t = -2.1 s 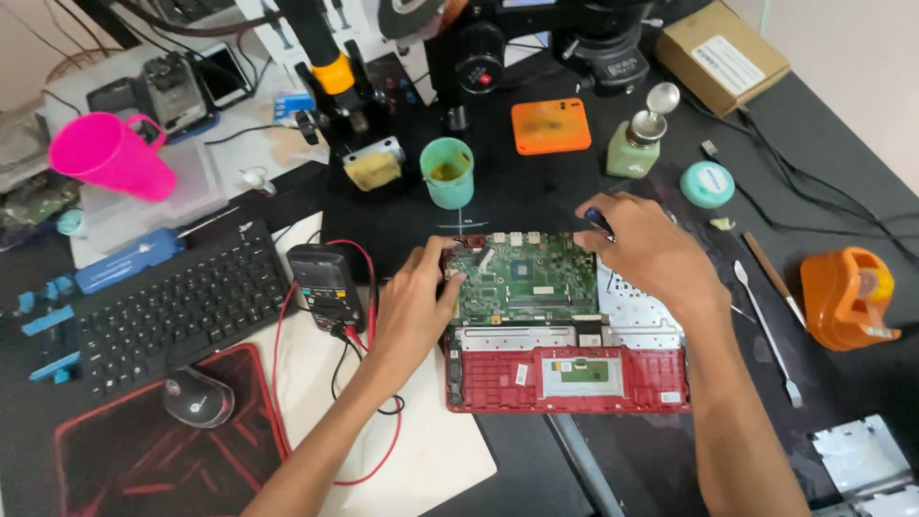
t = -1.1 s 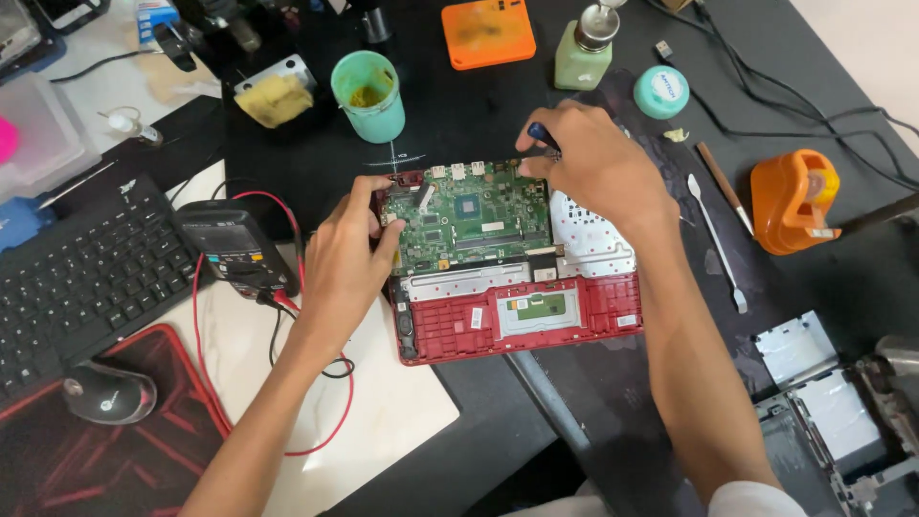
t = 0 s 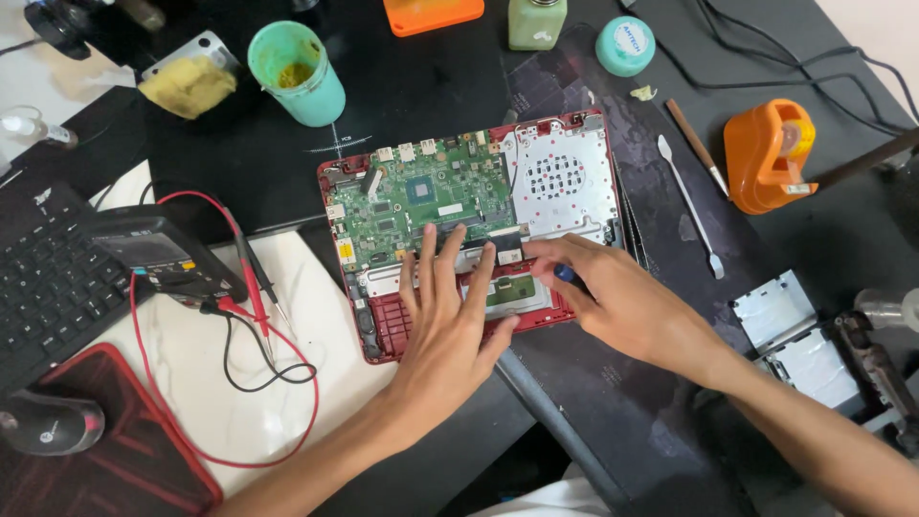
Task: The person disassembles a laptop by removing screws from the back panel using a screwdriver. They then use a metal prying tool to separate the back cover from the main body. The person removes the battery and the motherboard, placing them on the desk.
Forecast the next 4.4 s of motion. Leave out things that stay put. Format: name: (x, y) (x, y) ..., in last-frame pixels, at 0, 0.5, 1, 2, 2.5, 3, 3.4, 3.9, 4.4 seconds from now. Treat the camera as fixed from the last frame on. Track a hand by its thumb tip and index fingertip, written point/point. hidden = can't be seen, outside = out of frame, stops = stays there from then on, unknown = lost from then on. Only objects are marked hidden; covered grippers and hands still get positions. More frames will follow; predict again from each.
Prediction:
green laptop motherboard: (424, 198) (424, 198) (420, 208) (429, 214) (458, 257) (534, 297) (702, 288) (797, 349) (799, 407)
dark blue screwdriver: (569, 276) (552, 276) (551, 246) (591, 282) (650, 443) outside outside outside outside
left hand: (513, 319)/(486, 250) (513, 333)/(490, 259) (334, 243)/(311, 194) (344, 268)/(318, 190) (350, 279)/(345, 174) (464, 322)/(487, 217) (664, 284)/(679, 195) (754, 359)/(779, 310) (762, 392)/(791, 356)
right hand: (546, 284)/(528, 248) (544, 272)/(531, 250) (526, 225)/(517, 211) (553, 219)/(525, 200) (545, 283)/(559, 229) (536, 412)/(573, 221) (686, 373)/(774, 234) (798, 419)/(894, 319) (786, 465)/(892, 388)

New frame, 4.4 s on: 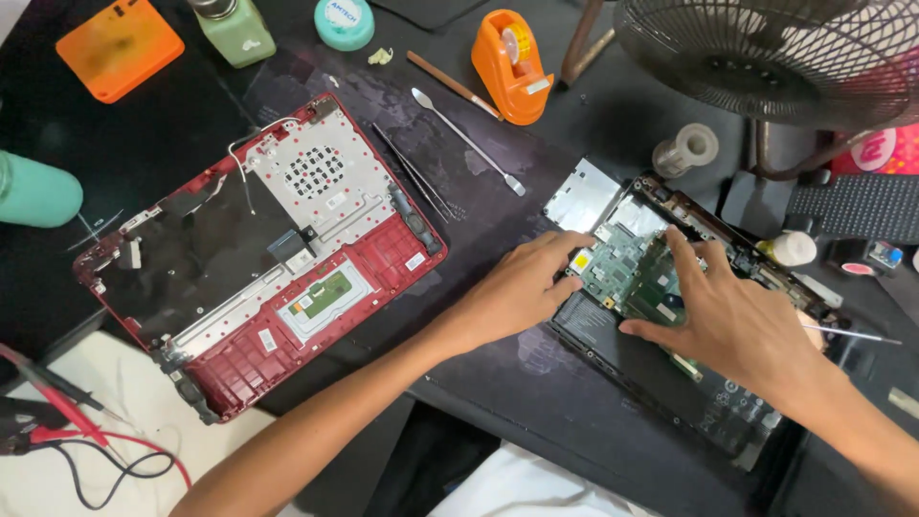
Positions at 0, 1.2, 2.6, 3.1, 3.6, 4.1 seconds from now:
red laptop chassis: (263, 254) (263, 254) (213, 314) (198, 324) (183, 303) (133, 296)
dark blue screwdriver: (836, 330) (366, 161) (261, 195) stops
metal tweezers: (416, 172) (416, 172) (422, 145) (409, 207) (406, 191) (435, 170)
left hand: (579, 281)/(588, 238) (420, 208)/(426, 153) (150, 399)/(105, 374) (279, 420)/(138, 385) (264, 411)/(118, 371) (215, 366)/(91, 344)
right hand: (627, 332)/(680, 224) (487, 186)/(449, 166) (437, 170)/(435, 142) (442, 210)/(441, 214) (431, 203)/(431, 213) (445, 167)/(444, 186)

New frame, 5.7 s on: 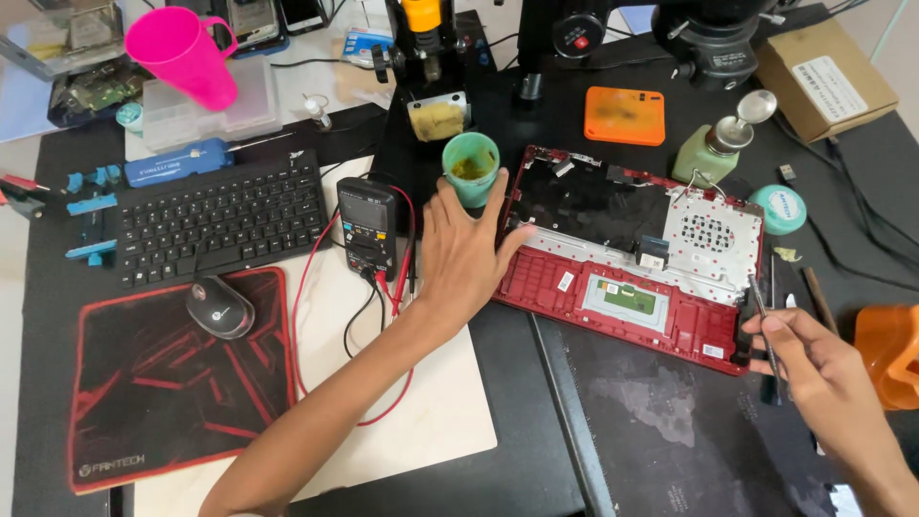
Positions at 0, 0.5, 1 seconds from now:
metal tweezers: (764, 327) (750, 307) (775, 286)
teal plastic cup: (471, 168) (434, 173) (432, 178)
left hand: (530, 227)/(501, 171) (516, 223)/(465, 172) (512, 302)/(484, 238)
right hand: (772, 326)/(748, 332) (757, 306)/(735, 310) (780, 310)/(783, 305)

